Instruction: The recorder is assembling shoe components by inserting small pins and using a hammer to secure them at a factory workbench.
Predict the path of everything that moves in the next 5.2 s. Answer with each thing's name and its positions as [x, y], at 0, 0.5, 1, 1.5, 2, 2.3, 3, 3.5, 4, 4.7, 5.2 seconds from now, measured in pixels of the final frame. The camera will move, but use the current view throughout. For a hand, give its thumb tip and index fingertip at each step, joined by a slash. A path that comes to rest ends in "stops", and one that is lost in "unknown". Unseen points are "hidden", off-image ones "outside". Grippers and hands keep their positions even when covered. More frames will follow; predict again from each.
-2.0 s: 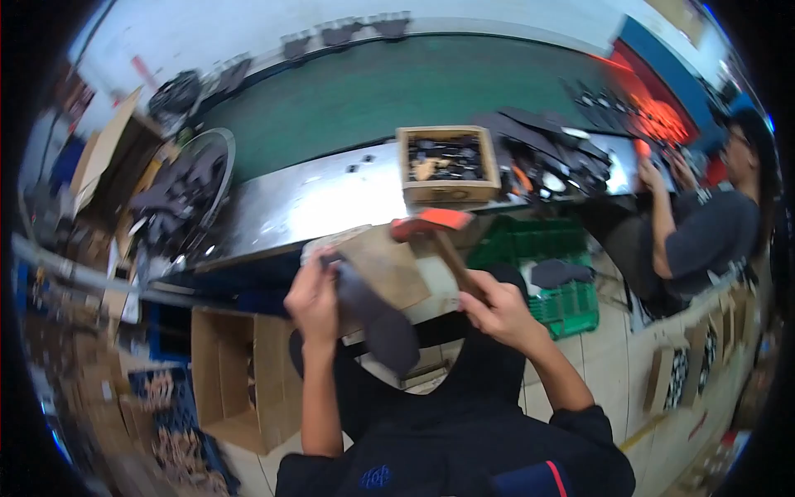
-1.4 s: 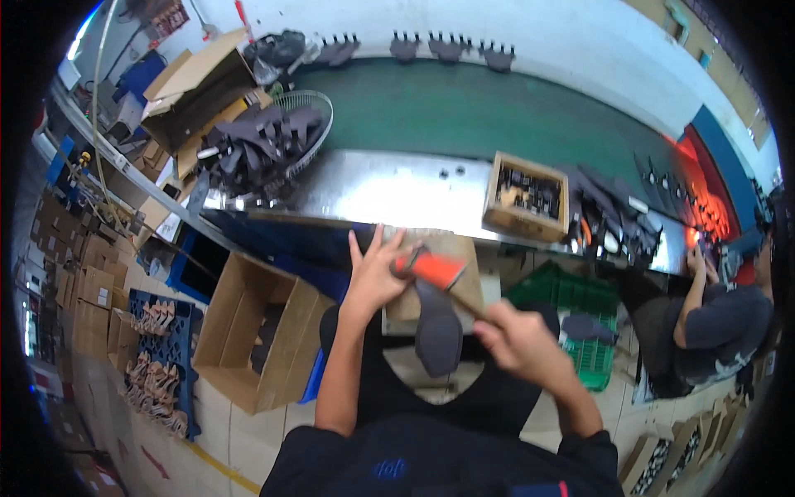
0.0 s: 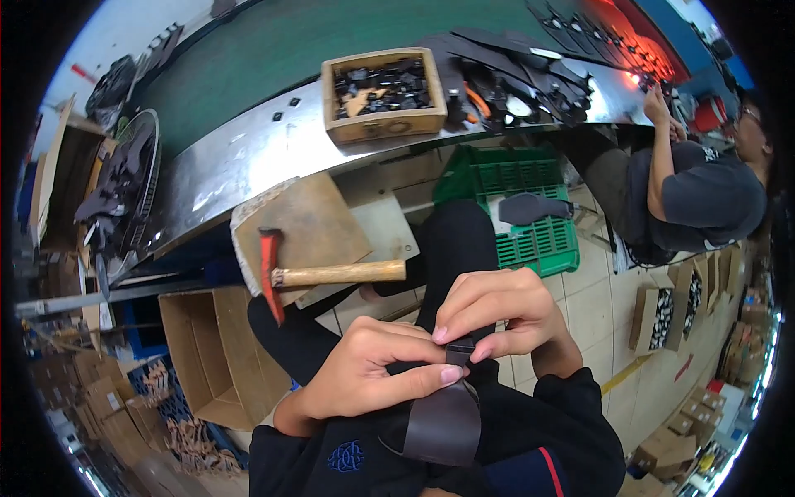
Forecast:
red-headed hammer with wooden handle: [317, 275] [317, 275] [317, 275] [317, 275] [317, 275] [317, 275] [412, 301] [471, 315] [508, 274] [525, 243] [465, 302]
dark gray heeled shoe sole: [445, 413] [545, 305] [542, 218] stops
dark gray shoe sole with white label: [512, 45] [512, 45] [512, 46] [543, 54] hidden hidden hidden hidden hidden hidden hidden
dark gray heeled shoe sole: hidden hidden hidden hidden [457, 18] [92, 372] [300, 301] [301, 279] [299, 274] [286, 275] [286, 275]
left hand: [451, 377]/[454, 369] [570, 231]/[557, 233] [527, 245]/[529, 218] [435, 160]/[397, 100] [312, 193]/[265, 157] [229, 198]/[123, 140] [268, 195]/[259, 197] [269, 186]/[255, 188] [271, 178]/[265, 171] [403, 139]/[413, 121] [356, 339]/[374, 329]
right hand: [474, 369]/[447, 332] [601, 237]/[596, 227] [545, 60]/[549, 53] [477, 76]/[469, 51] [478, 13]/[477, 12] [210, 146]/[255, 146] [343, 320]/[347, 287] [457, 336]/[471, 329] [489, 279]/[491, 288] [490, 238]/[481, 229] [387, 319]/[373, 289]

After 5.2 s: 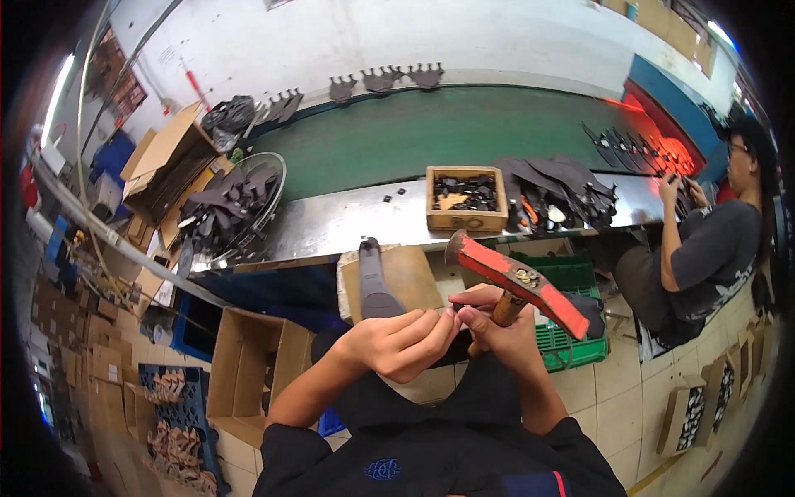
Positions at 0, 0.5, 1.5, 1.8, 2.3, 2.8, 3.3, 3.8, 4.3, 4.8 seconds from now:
red-headed hammer with wooden handle: [509, 302] [412, 241] [392, 260] [385, 264] [401, 261] [400, 258] [430, 255] [410, 281] [418, 295] [418, 295]
dark gray heeled shoe sole: [376, 288] [383, 301] [410, 321] [409, 322] [406, 320] [409, 321] [406, 318] [405, 387] [391, 422] [401, 433]
small black heel tip with pin: [455, 313] [423, 295] [380, 270] [381, 269] [384, 268] [386, 267] [386, 267] [399, 334] [418, 376] [434, 386]
left hand: [436, 328]/[451, 318] [372, 248]/[359, 234] [388, 277]/[380, 264] [385, 275]/[379, 268] [386, 274]/[384, 266] [388, 281]/[367, 251] [390, 292]/[368, 250] [397, 347]/[404, 339] [410, 395]/[428, 394] [420, 407]/[424, 405]
right hand: [462, 309]/[454, 296] [394, 258]/[395, 250] [399, 271]/[392, 260] [394, 269]/[391, 261] [408, 281]/[399, 249] [411, 283]/[396, 251] [419, 285]/[397, 263] [421, 290]/[406, 265] [414, 385]/[403, 368] [434, 395]/[415, 367]

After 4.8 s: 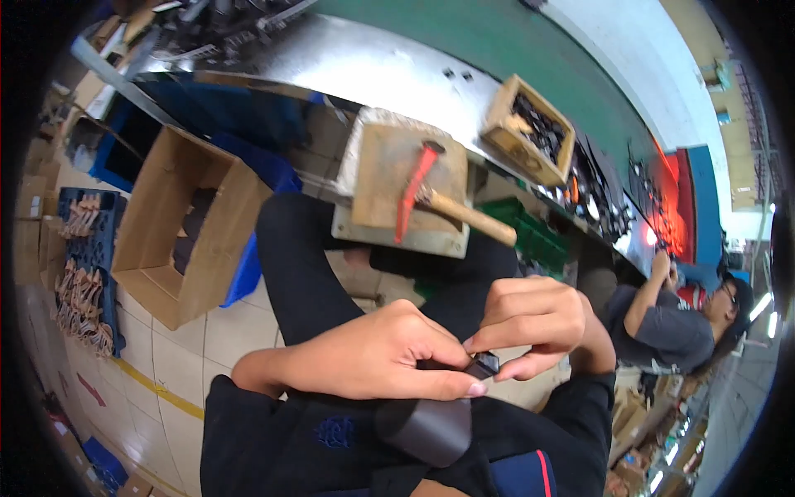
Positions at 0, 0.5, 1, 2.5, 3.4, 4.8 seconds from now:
red-headed hammer with wooden handle: [450, 209] [450, 209] [450, 209] [454, 239] [510, 276] [522, 199]
dark gray heeled shoe sole: [435, 420] [509, 270] [380, 32] hidden hidden hidden
dark gray heeled shoe sole: hidden hidden hidden [390, 241] [408, 195] [408, 195]
left hand: [466, 390]/[457, 380] [480, 310]/[489, 275] outside/[370, 2] [417, 145]/[411, 122] [499, 101]/[497, 99] [459, 200]/[470, 165]
right hand: [495, 384]/[474, 335] [541, 228]/[534, 209] [583, 193]/[585, 171] [468, 269]/[480, 264] [512, 272]/[507, 269] [470, 209]/[468, 190]

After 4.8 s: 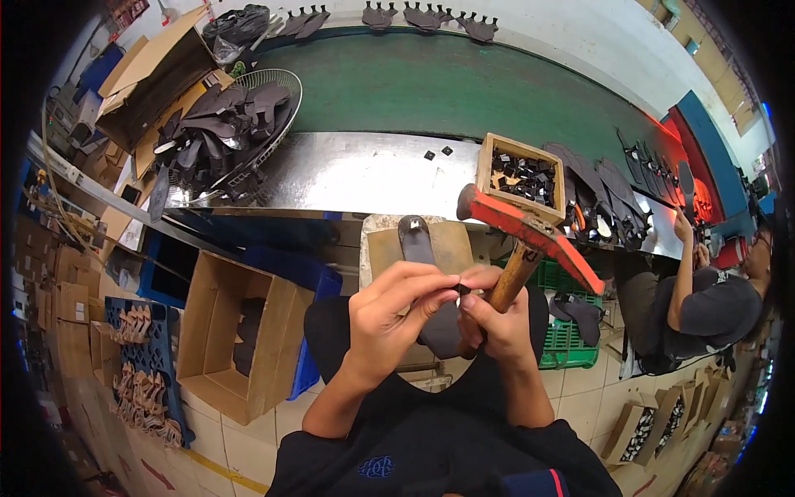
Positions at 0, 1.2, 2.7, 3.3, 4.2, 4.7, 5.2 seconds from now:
red-headed hammer with wooden handle: [517, 267] [436, 230] [460, 253] [500, 251] [455, 275] stops
dark gray heeled shoe sole: [425, 273] [434, 303] [436, 309] [434, 304] [466, 452] [475, 470] [401, 252]
small black heel tip with pin: [461, 290] [410, 236] [419, 236] [417, 235] [477, 394] [500, 416] hidden
left hand: [451, 297]/[450, 269] [419, 247]/[411, 230] [423, 247]/[420, 231] [425, 262]/[376, 193] [477, 416]/[493, 428] [505, 434]/[500, 451] [391, 278]/[377, 255]
right hand: [466, 298]/[461, 282] [437, 246]/[433, 223] [466, 289]/[466, 241] [494, 306]/[493, 263] [496, 396]/[449, 393] [531, 412]/[487, 414] [592, 252]/[600, 233]

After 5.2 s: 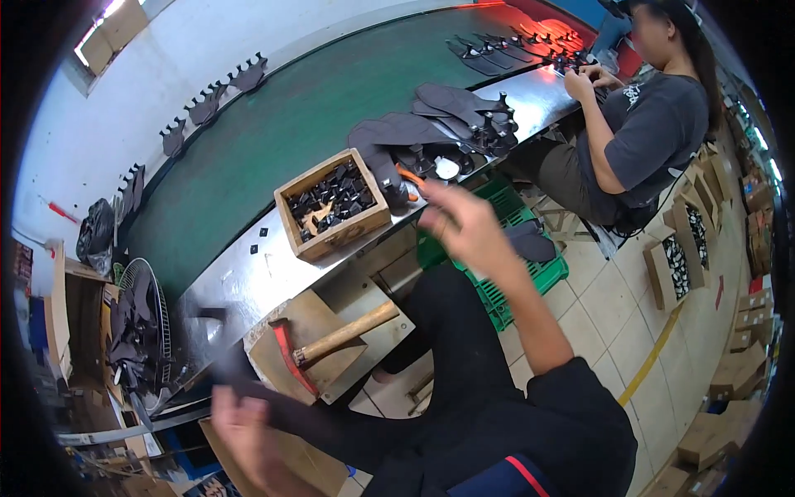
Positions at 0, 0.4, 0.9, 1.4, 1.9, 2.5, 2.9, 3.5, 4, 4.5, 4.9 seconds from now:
red-headed hammer with wooden handle: [330, 342] [330, 342] [330, 342] [330, 342] [359, 318] [531, 294] [525, 265] [353, 317] [331, 379] [305, 344] [265, 290]
dark gray heeled shoe sole: [404, 129] [414, 126] [422, 82] [274, 385] [309, 431] [276, 362] [276, 362] [276, 362] [276, 362] [276, 362] [318, 367]
small black heel tip with pin: hidden hidden hidden hidden hidden hidden hidden [315, 411] [306, 438] [314, 398] [272, 326]
left hand: [250, 401]/[240, 384] [171, 299]/[153, 287] [306, 250]/[282, 224] [283, 390]/[279, 344] [321, 416]/[301, 421] [274, 384]/[286, 367] [310, 211]/[313, 207] [278, 426]/[262, 437] [293, 454]/[286, 449] [283, 392]/[291, 401] [274, 325]/[265, 317]
right hand: [430, 219]/[430, 188] [455, 141]/[450, 129] [451, 102]/[446, 95] [308, 341]/[294, 339] [374, 330]/[389, 307] [497, 311]/[509, 322] [498, 275]/[502, 295] [310, 391]/[292, 352] [309, 444]/[301, 423] [308, 394]/[315, 384] [270, 327]/[279, 321]

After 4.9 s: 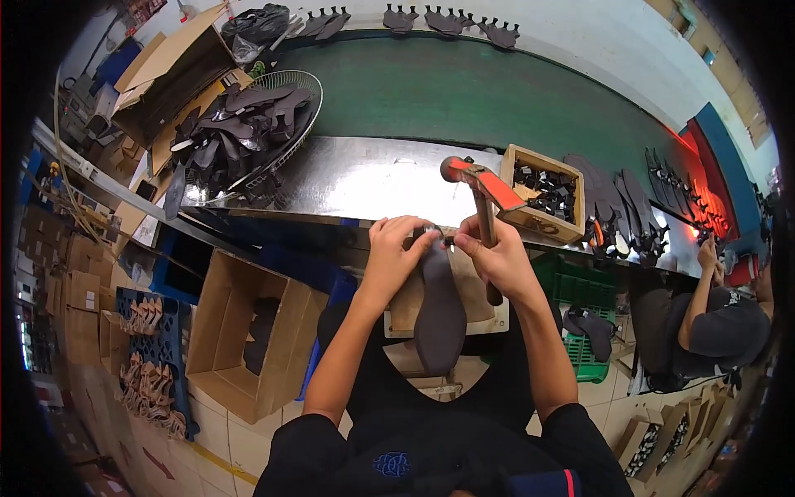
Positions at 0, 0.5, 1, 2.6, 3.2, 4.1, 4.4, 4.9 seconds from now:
red-headed hammer with wooden handle: [484, 211] [455, 221] [473, 222] [507, 245] [457, 290] stops
dark gray heeled shoe sole: [440, 304] [441, 318] [444, 320] [447, 320] [443, 479] [544, 395] [592, 344] [629, 335]
small black heel tip with pin: [450, 241] [433, 241] [436, 244] [440, 245] [484, 422] [563, 339] hidden hidden
left hand: [435, 239]/[426, 226] [435, 261]/[424, 243] [434, 256]/[434, 241] [437, 272]/[429, 240] [466, 449]/[483, 440] [563, 359]/[573, 301] [580, 379]/[590, 334] [570, 333]/[575, 310]
right hand: [455, 241]/[459, 242] [442, 247]/[437, 233] [467, 255]/[465, 216] [493, 295]/[495, 252] [484, 447]/[464, 414] [551, 385]/[546, 364] [596, 337]/[605, 336] [649, 241]/[649, 242]

